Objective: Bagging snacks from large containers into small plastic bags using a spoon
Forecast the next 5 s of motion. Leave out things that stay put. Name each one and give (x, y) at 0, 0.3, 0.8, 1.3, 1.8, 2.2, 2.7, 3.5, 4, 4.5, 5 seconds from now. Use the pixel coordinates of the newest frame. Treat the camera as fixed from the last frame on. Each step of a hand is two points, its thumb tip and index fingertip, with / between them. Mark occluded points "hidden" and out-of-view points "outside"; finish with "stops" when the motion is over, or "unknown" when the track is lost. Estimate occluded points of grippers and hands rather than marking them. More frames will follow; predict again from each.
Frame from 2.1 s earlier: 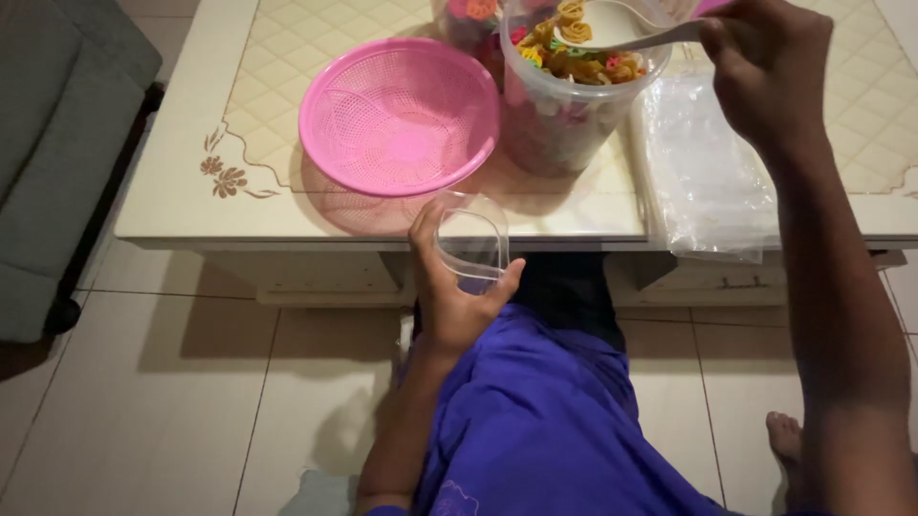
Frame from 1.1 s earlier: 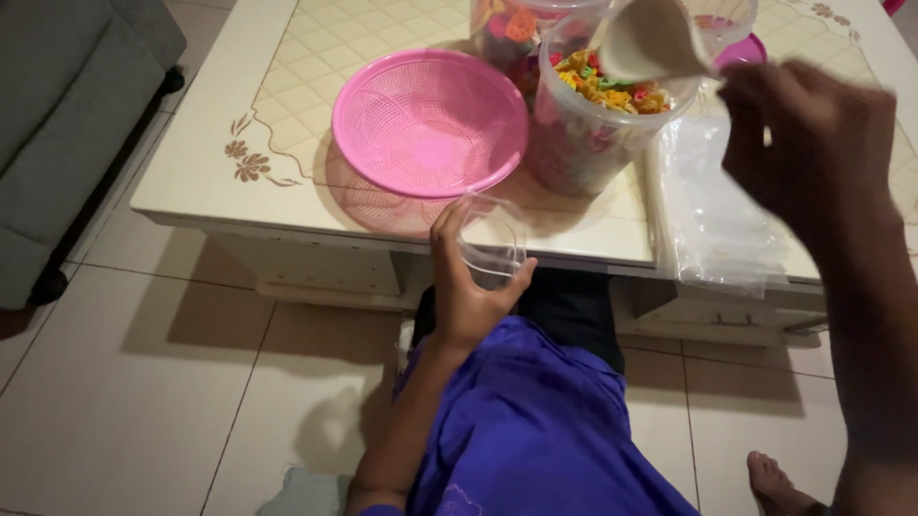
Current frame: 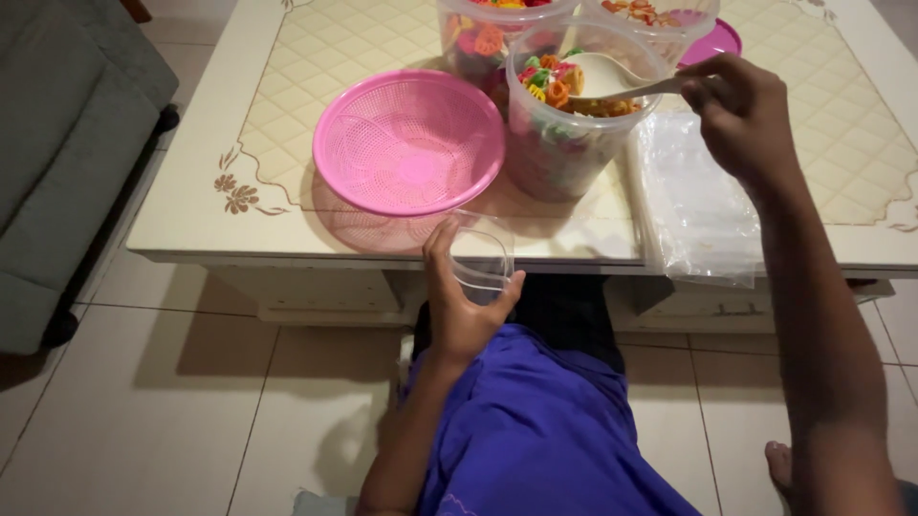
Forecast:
white plastic serving spoon: (622, 83) (624, 76) (582, 168) (616, 92) (598, 77) stops
small clear plastic snack bag: (480, 261) (481, 260) (477, 259) (478, 263) (488, 320) (513, 291) (567, 247) (562, 183) (550, 195) (558, 190) (546, 196)
left hand: (518, 272)/(455, 222) (517, 271)/(456, 222) (515, 268)/(443, 221) (517, 270)/(446, 219) (418, 275)/(441, 220) (435, 265)/(462, 219) (560, 302)/(558, 285) (552, 224)/(548, 215) (544, 230)/(532, 239) (539, 231)/(531, 250) (541, 242)/(527, 256)
right hand: (684, 89)/(680, 78) (689, 83)/(686, 79) (672, 187)/(662, 172) (689, 141)/(671, 136) (614, 227)/(620, 212) (527, 356)/(514, 325) (555, 311)/(557, 297) (535, 227)/(537, 211) (535, 235)/(543, 237) (548, 240)/(560, 243) (543, 263)/(570, 225)

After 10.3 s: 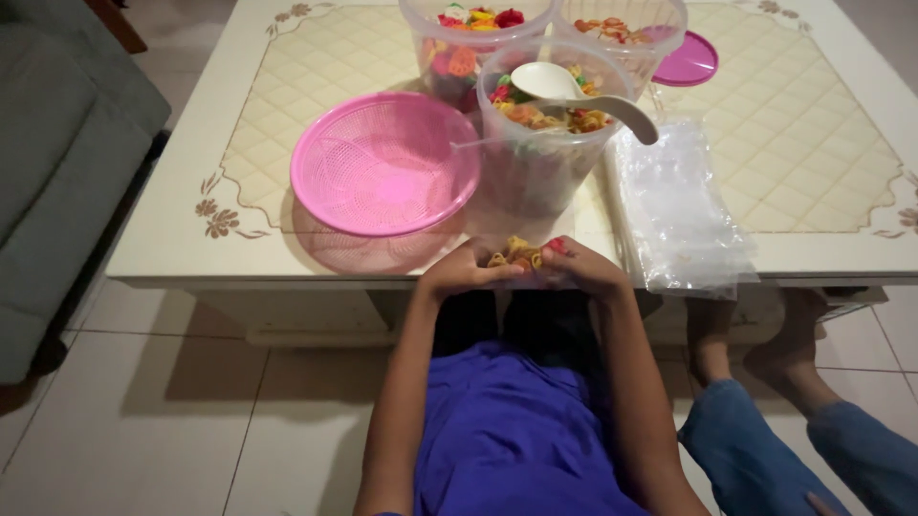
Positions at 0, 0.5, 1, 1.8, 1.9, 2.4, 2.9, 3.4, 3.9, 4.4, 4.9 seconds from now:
left hand: (530, 272)/(526, 269) (524, 259)/(521, 267) (519, 252)/(523, 258) (515, 247)/(520, 249) (517, 256)/(520, 253) (517, 251)/(520, 255) (516, 249)/(513, 261) (520, 257)/(512, 272) (519, 255)/(511, 273) (521, 254)/(516, 271) (522, 254)/(519, 268)
right hand: (534, 257)/(541, 265) (522, 263)/(539, 287) (527, 262)/(544, 277) (522, 262)/(525, 266) (524, 262)/(528, 267) (532, 257)/(538, 259) (534, 252)/(543, 263) (521, 271)/(532, 281) (522, 271)/(525, 273) stops

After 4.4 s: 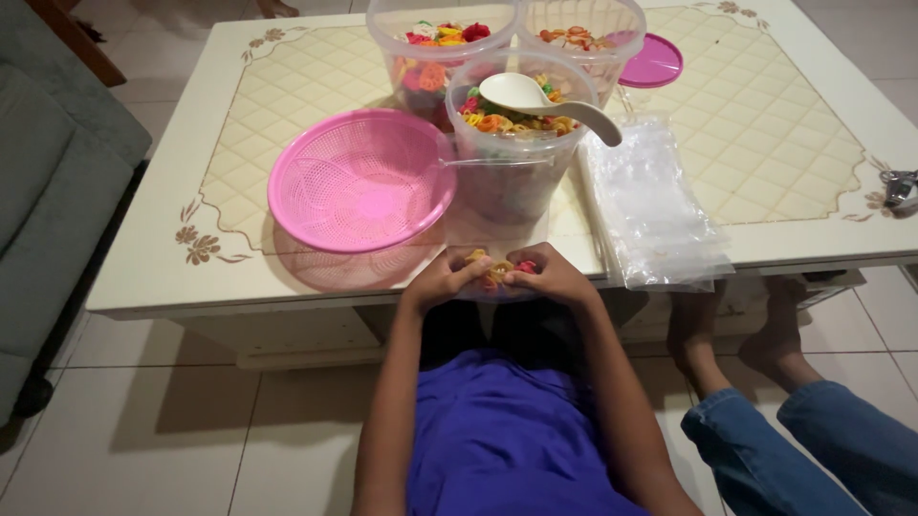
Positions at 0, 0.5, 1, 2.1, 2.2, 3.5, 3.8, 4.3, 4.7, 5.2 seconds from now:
white plastic serving spoon: (545, 105) (545, 105) (545, 105) (545, 105) (545, 105) (558, 101) (558, 104) (566, 109) (563, 113) (557, 113)
small clear plastic snack bag: (501, 238) (501, 237) (495, 237) (478, 240) (485, 223) (483, 185) stops
left hand: (499, 260)/(495, 277) (500, 260)/(498, 274) (494, 264)/(489, 259) (427, 172)/(391, 141) (495, 171)/(439, 142) (516, 180)/(455, 130) stops
right hand: (502, 281)/(508, 275) (500, 279)/(510, 276) (503, 282)/(509, 274) (616, 147)/(612, 179) (580, 104)/(608, 88) (615, 91)/(625, 106) (624, 94)/(631, 113) (649, 100)/(665, 121) (637, 118)/(648, 135) (619, 139)/(631, 149)

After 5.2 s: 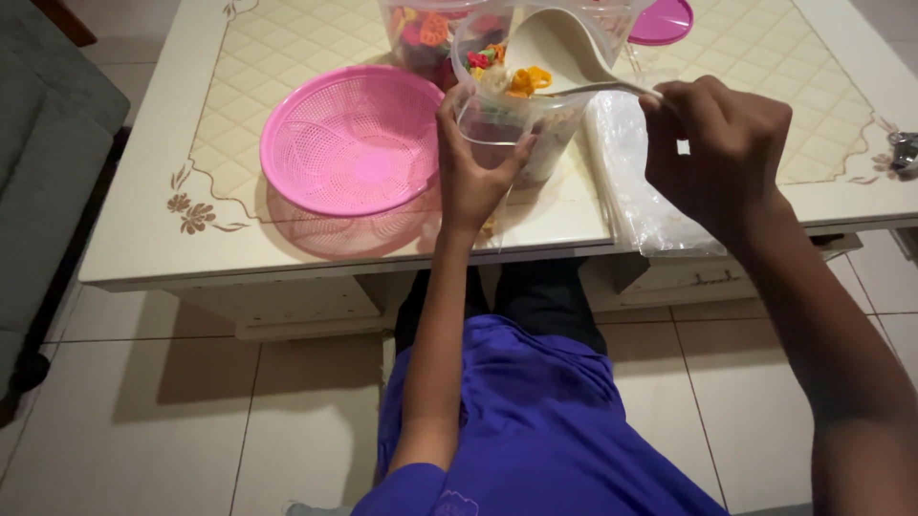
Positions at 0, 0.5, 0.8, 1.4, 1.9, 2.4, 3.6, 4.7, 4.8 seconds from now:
white plastic serving spoon: (582, 64) (565, 59) (567, 46) (541, 61) (566, 47) (587, 77) (553, 71) stops
small clear plastic snack bag: (492, 145) (492, 143) (493, 143) (491, 146) (492, 147) (502, 145) (487, 222) (513, 196) (515, 192)
left hand: (533, 135)/(467, 85) (534, 136)/(465, 87) (530, 141)/(462, 87) (530, 144)/(466, 92) (528, 146)/(464, 95) (539, 145)/(460, 103) (389, 144)/(458, 91) (512, 232)/(518, 206) (512, 232)/(516, 211)
right hand: (650, 93)/(662, 105) (639, 89)/(651, 101) (636, 93)/(647, 100) (587, 49)/(604, 66) (633, 33)/(643, 55) (658, 105)/(665, 118) (543, 273)/(507, 243) (515, 227)/(517, 224) (516, 226)/(518, 224)

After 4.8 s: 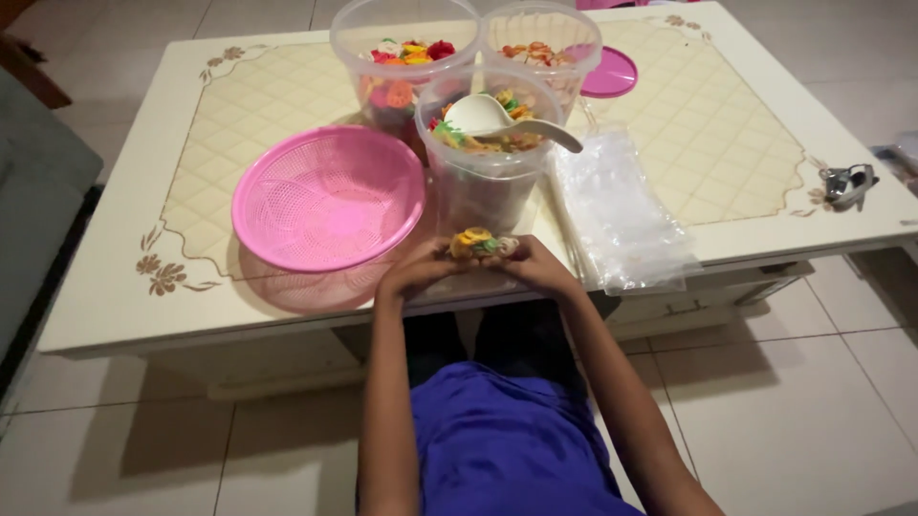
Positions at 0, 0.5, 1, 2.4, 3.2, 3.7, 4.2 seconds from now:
left hand: (481, 270)/(484, 250) (481, 265)/(483, 249) (485, 277)/(484, 263) (490, 277)/(484, 270) (485, 271)/(478, 269) (488, 262)/(482, 270) (491, 270)/(482, 277)
right hand: (484, 264)/(486, 262) (491, 268)/(490, 258) (480, 274)/(476, 260) (491, 271)/(499, 273) stops

